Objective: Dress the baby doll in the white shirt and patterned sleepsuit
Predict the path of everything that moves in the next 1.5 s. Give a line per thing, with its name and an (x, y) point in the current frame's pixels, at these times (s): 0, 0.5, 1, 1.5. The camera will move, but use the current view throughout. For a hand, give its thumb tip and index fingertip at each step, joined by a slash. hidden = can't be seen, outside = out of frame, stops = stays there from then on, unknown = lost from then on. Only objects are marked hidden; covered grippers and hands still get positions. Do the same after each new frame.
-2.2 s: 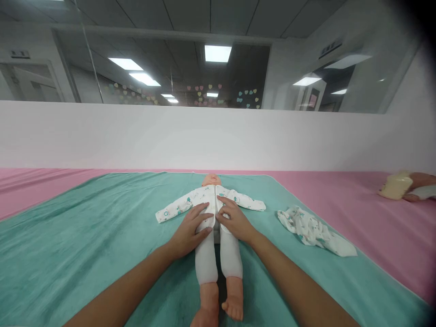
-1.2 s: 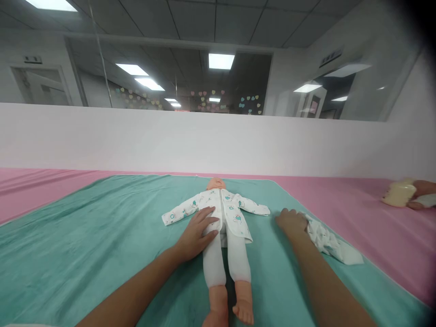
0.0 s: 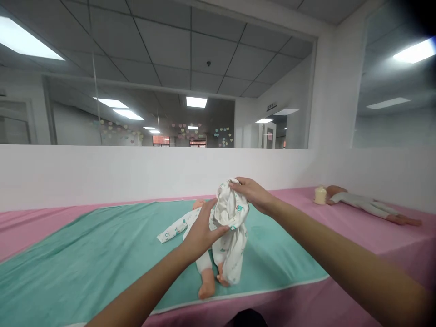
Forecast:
left hand: (227, 230)/(219, 202) (183, 238)/(173, 225) (159, 125)/(160, 130) (183, 101)/(185, 111)
right hand: (231, 185)/(232, 191) (237, 169)/(236, 169) (235, 141)/(190, 138) unknown

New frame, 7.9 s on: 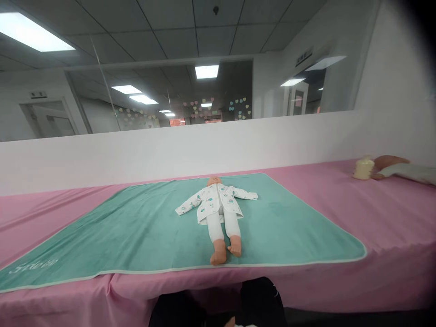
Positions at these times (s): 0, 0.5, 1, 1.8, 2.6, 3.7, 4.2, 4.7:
white patterned baby pants: hidden (241, 289) (231, 266) (234, 250) (228, 260) (224, 227) stops

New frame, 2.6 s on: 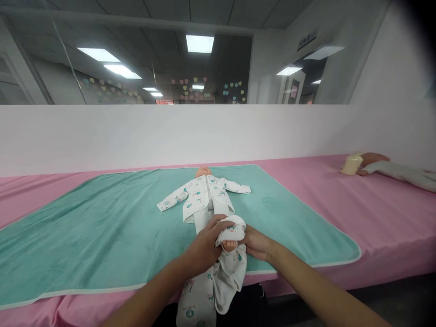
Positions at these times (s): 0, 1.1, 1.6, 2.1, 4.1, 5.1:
white patterned baby pants: (218, 275) (214, 229) (214, 232) (213, 231) (219, 239) (216, 244)
left hand: (223, 245)/(237, 226) (200, 201)/(203, 202) (191, 200)/(188, 199) (196, 201)/(192, 211) (220, 229)/(221, 216) (206, 219)/(205, 214)
right hand: (231, 245)/(226, 233) (229, 205)/(234, 211) (213, 197)/(215, 185) (212, 210)/(209, 194) (220, 198)/(213, 201) (215, 237)/(202, 227)

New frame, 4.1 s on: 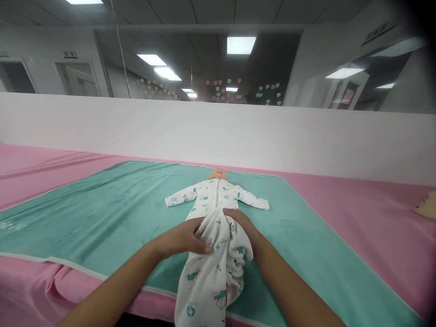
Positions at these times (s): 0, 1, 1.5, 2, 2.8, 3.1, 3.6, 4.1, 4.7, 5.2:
white patterned baby pants: (213, 262) (203, 266) (204, 262) (213, 256) (214, 256) (214, 259) (214, 257) (214, 260) (189, 286) (199, 281)
baby doll: (217, 209) (217, 209) (217, 209) (217, 209) (217, 209) (217, 209) (217, 209) (217, 209) (217, 209) (210, 221)
left hand: (216, 250)/(222, 232) (204, 231)/(204, 224) (204, 230)/(208, 220) (203, 235)/(205, 227) (205, 235)/(209, 214) (203, 239)/(207, 219) (194, 234)/(204, 213) (187, 234)/(196, 225) (177, 295)/(186, 286) (185, 278)/(182, 269)
right hand: (225, 209)/(217, 210) (206, 258)/(196, 238) (211, 247)/(198, 232) (210, 236)/(201, 230) (206, 244)/(198, 225) (206, 247)/(197, 231) (205, 245)/(197, 228) (202, 241)/(197, 235) (184, 274)/(187, 260) (199, 262)/(183, 246)

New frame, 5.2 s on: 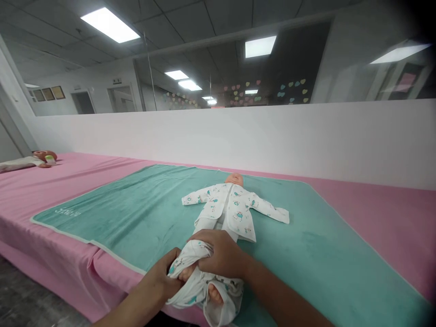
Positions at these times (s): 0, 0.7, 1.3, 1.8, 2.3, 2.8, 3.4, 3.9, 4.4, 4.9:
white patterned baby pants: (204, 283) (208, 267) (212, 257) (210, 252) (210, 252) (210, 252) (210, 257) (214, 248) (219, 241) (220, 228)
baby doll: (219, 225) (217, 219) (215, 206) stops
white patterned baby shirt: (228, 207) (228, 207) (228, 207) (219, 193) (218, 202) (197, 188) stops
left hand: (189, 277)/(188, 268) (191, 256)/(192, 239) (199, 218)/(204, 203) (211, 201)/(212, 203) (187, 193)/(187, 192) (201, 222)/(205, 223) (203, 233)/(198, 239) (201, 216)/(196, 212) (209, 203)/(210, 198) (215, 189)/(215, 191)
right hand: (202, 264)/(188, 245) (204, 258)/(194, 236) (206, 229)/(207, 230) (233, 206)/(238, 200) (277, 214)/(281, 212) (221, 223)/(226, 228) (214, 240)/(223, 237) (231, 221)/(226, 203) (233, 204)/(231, 204) (232, 196)/(230, 193)

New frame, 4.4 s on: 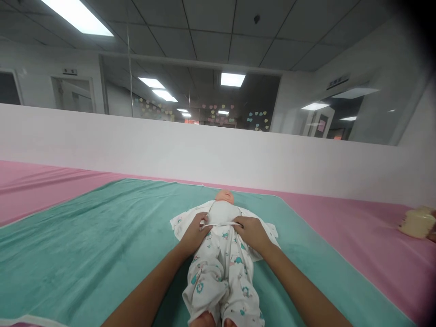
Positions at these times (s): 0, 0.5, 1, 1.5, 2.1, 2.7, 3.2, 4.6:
white patterned baby pants: (221, 271) (219, 254) (225, 251) (225, 249) (224, 250) (222, 262) (227, 255) (238, 268)
baby doll: (222, 227) (222, 227) (222, 227) (222, 227) (222, 227) (225, 227) (227, 227) (231, 232)
left hand: (210, 227)/(210, 221) (214, 210)/(212, 212) (219, 207)/(213, 211) (216, 209)/(212, 212) (217, 205)/(215, 205) (207, 230)/(208, 232) (209, 227)/(213, 221) (210, 227)/(204, 223)
right hand: (235, 225)/(232, 226) (232, 217)/(228, 213) (234, 207)/(234, 207) (234, 210)/(229, 202) (238, 212)/(236, 205) (245, 223)/(242, 226) (247, 229)/(241, 225) (245, 226)/(245, 223)

